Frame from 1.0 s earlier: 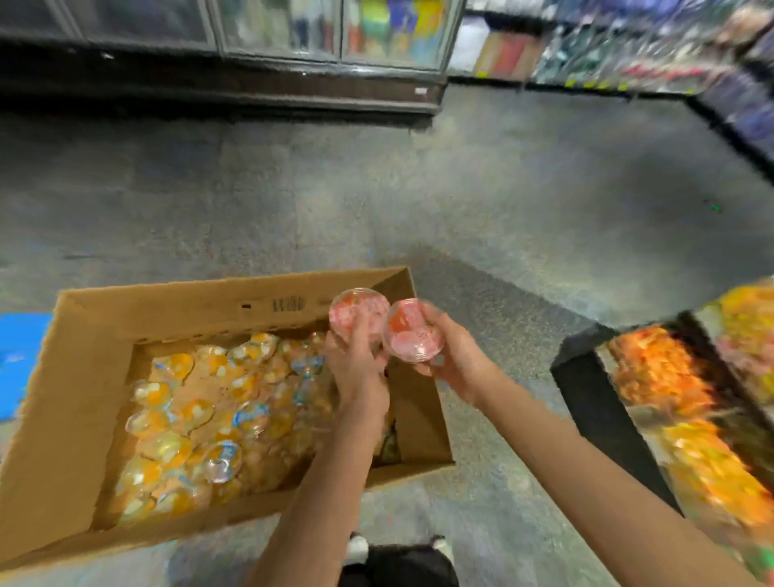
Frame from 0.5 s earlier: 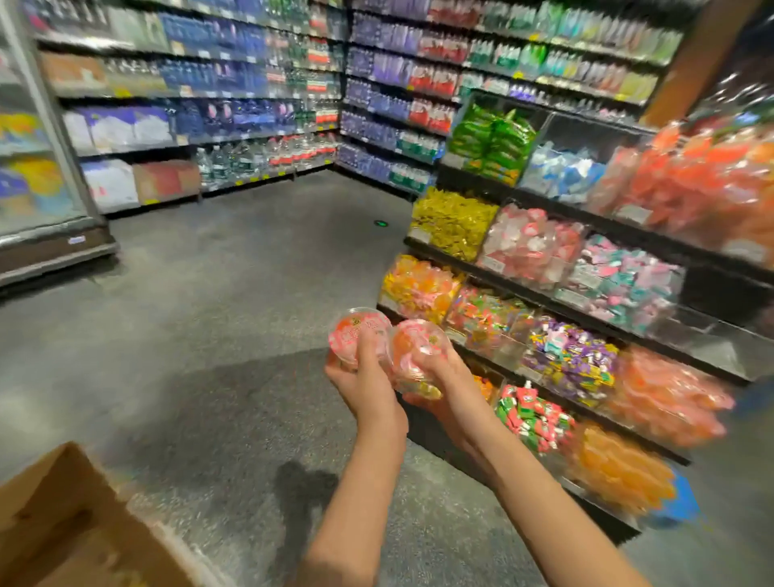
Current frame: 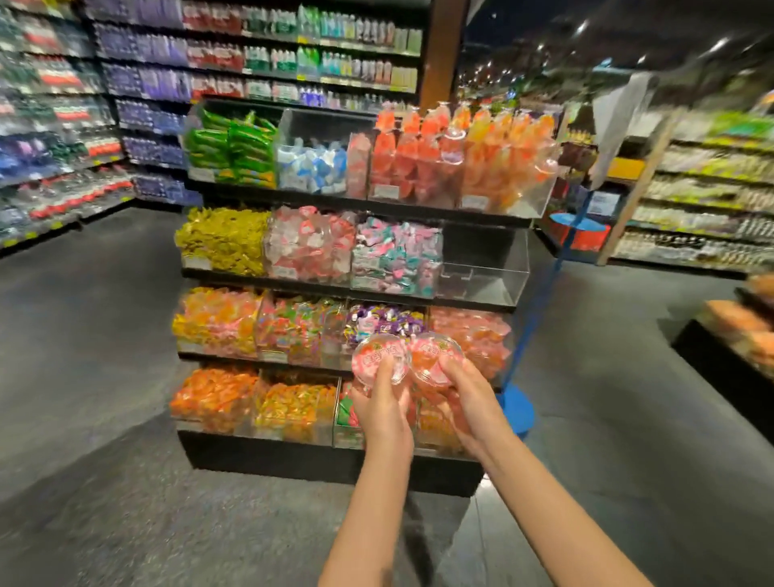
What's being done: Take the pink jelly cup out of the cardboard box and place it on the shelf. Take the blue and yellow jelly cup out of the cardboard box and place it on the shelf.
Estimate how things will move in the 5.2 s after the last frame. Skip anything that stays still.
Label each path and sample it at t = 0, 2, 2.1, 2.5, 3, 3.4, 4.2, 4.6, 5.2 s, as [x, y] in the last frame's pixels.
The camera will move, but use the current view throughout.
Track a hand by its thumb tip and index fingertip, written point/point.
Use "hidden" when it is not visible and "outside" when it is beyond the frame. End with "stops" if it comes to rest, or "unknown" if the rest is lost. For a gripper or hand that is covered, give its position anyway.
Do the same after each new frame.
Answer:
pink jelly cup: [380, 361] hidden [489, 330] [489, 332] [493, 330] hidden hidden hidden hidden
pink jelly cup: [434, 359] [507, 336] [507, 338] [508, 339] [512, 331] hidden hidden hidden hidden
right hand: [436, 362]/[428, 355] [506, 340]/[502, 344] [509, 346]/[504, 346] [508, 342]/[504, 351] [493, 339]/[486, 342] [393, 341]/[396, 340] outside unknown

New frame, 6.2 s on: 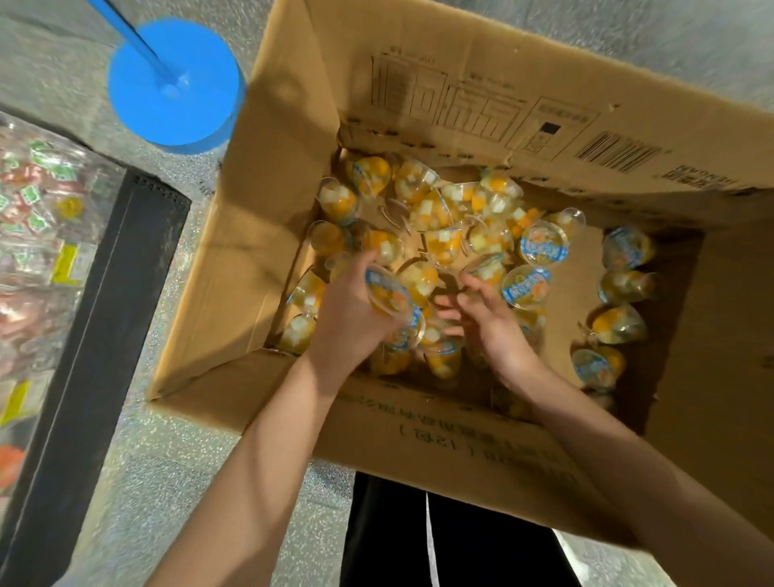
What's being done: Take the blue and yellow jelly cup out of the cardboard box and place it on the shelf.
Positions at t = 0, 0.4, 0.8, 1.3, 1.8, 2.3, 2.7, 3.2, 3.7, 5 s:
blue and yellow jelly cup: [387, 292] [359, 288] [420, 297] outside hidden hidden hidden hidden hidden outside
blue and yellow jelly cup: [406, 329] [393, 323] [465, 339] outside hidden hidden hidden hidden outside hidden
left hand: [409, 313]/[380, 249] [379, 302]/[336, 238] [456, 325]/[408, 248] unknown
right hand: [451, 298]/[453, 281] [377, 331]/[416, 304] [440, 339]/[473, 322] outside unknown

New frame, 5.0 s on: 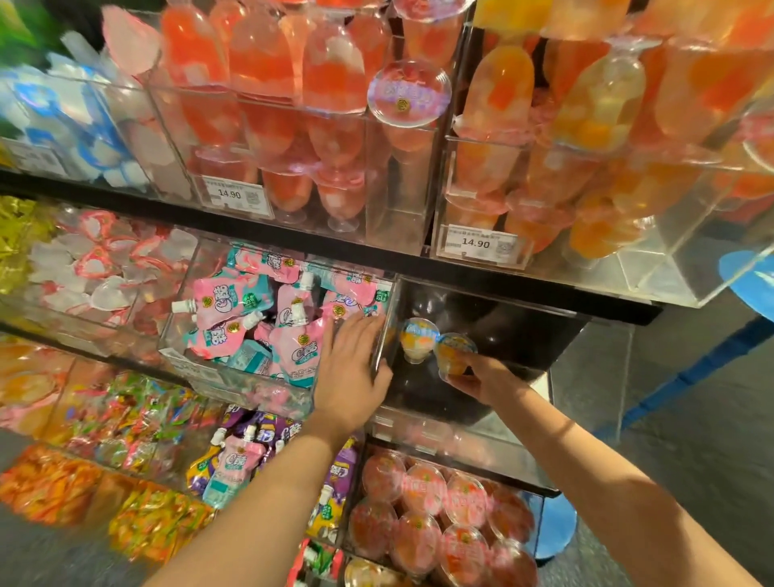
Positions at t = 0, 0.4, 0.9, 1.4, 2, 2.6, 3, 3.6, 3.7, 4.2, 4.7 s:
left hand: [386, 360]/[382, 314] [390, 364]/[381, 320] [270, 380]/[278, 349] unknown
right hand: [447, 351]/[454, 358] [452, 343]/[454, 364] [335, 359]/[343, 378] unknown

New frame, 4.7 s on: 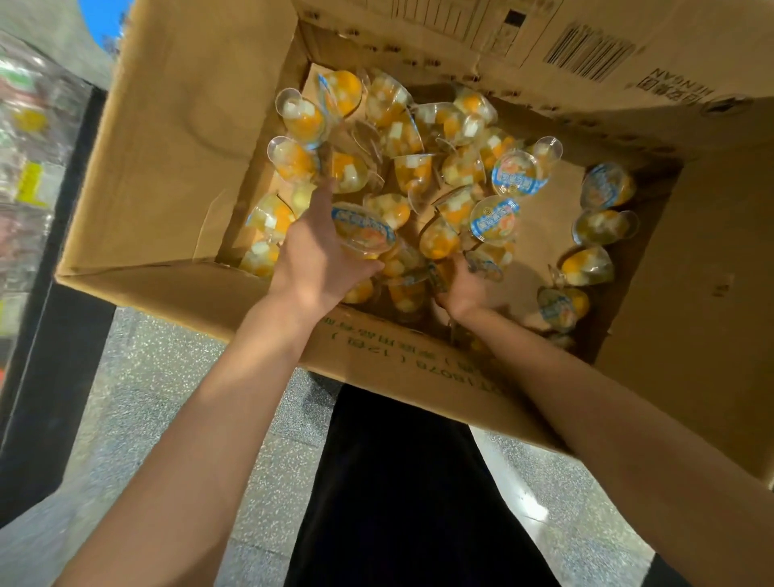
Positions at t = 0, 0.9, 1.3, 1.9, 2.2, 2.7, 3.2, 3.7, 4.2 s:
blue and yellow jelly cup: [362, 230] hidden hidden hidden hidden hidden outside outside outside
blue and yellow jelly cup: [440, 276] hidden hidden hidden hidden hidden outside outside outside

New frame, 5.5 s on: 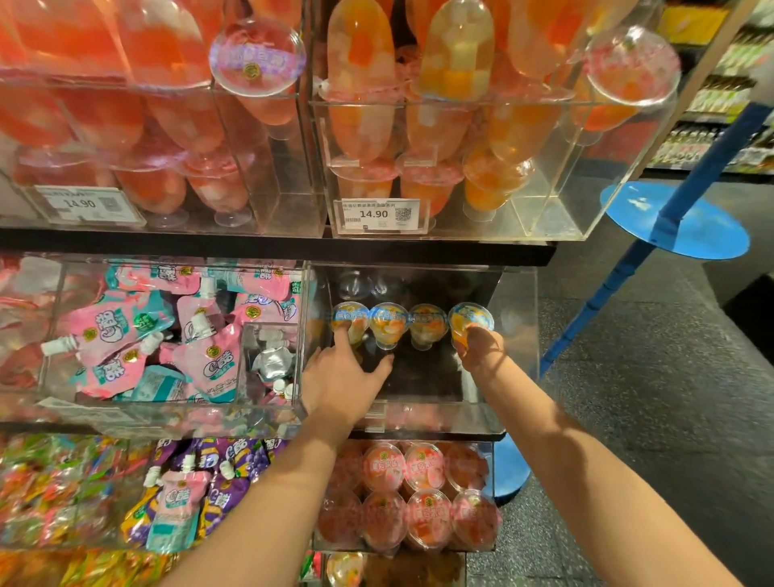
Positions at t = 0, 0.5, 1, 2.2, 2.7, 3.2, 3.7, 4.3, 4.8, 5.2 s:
left hand: [388, 348]/[346, 327] [389, 351]/[352, 336] [385, 351]/[360, 341] unknown

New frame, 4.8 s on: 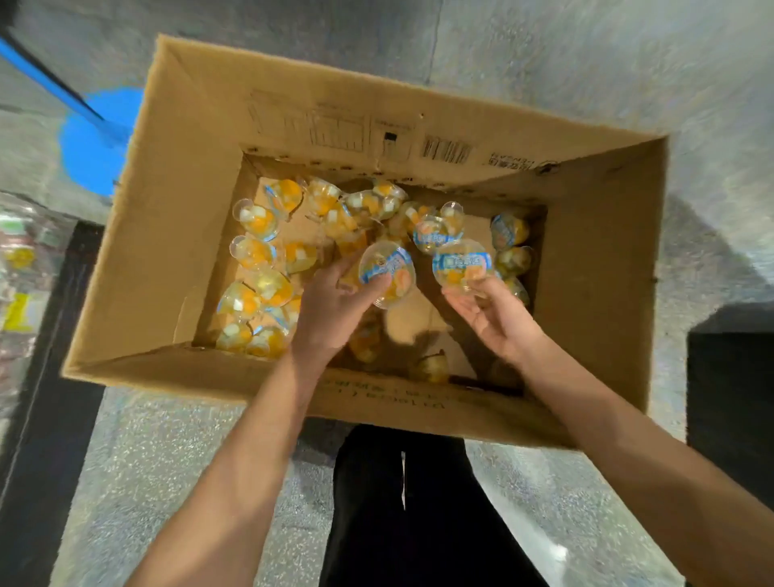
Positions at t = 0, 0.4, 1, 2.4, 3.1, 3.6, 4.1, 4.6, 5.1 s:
blue and yellow jelly cup: [386, 272] outside hidden hidden hidden hidden hidden hidden outside
blue and yellow jelly cup: [462, 266] hidden hidden hidden outside outside outside stops
left hand: [396, 275]/[375, 256] outside unknown

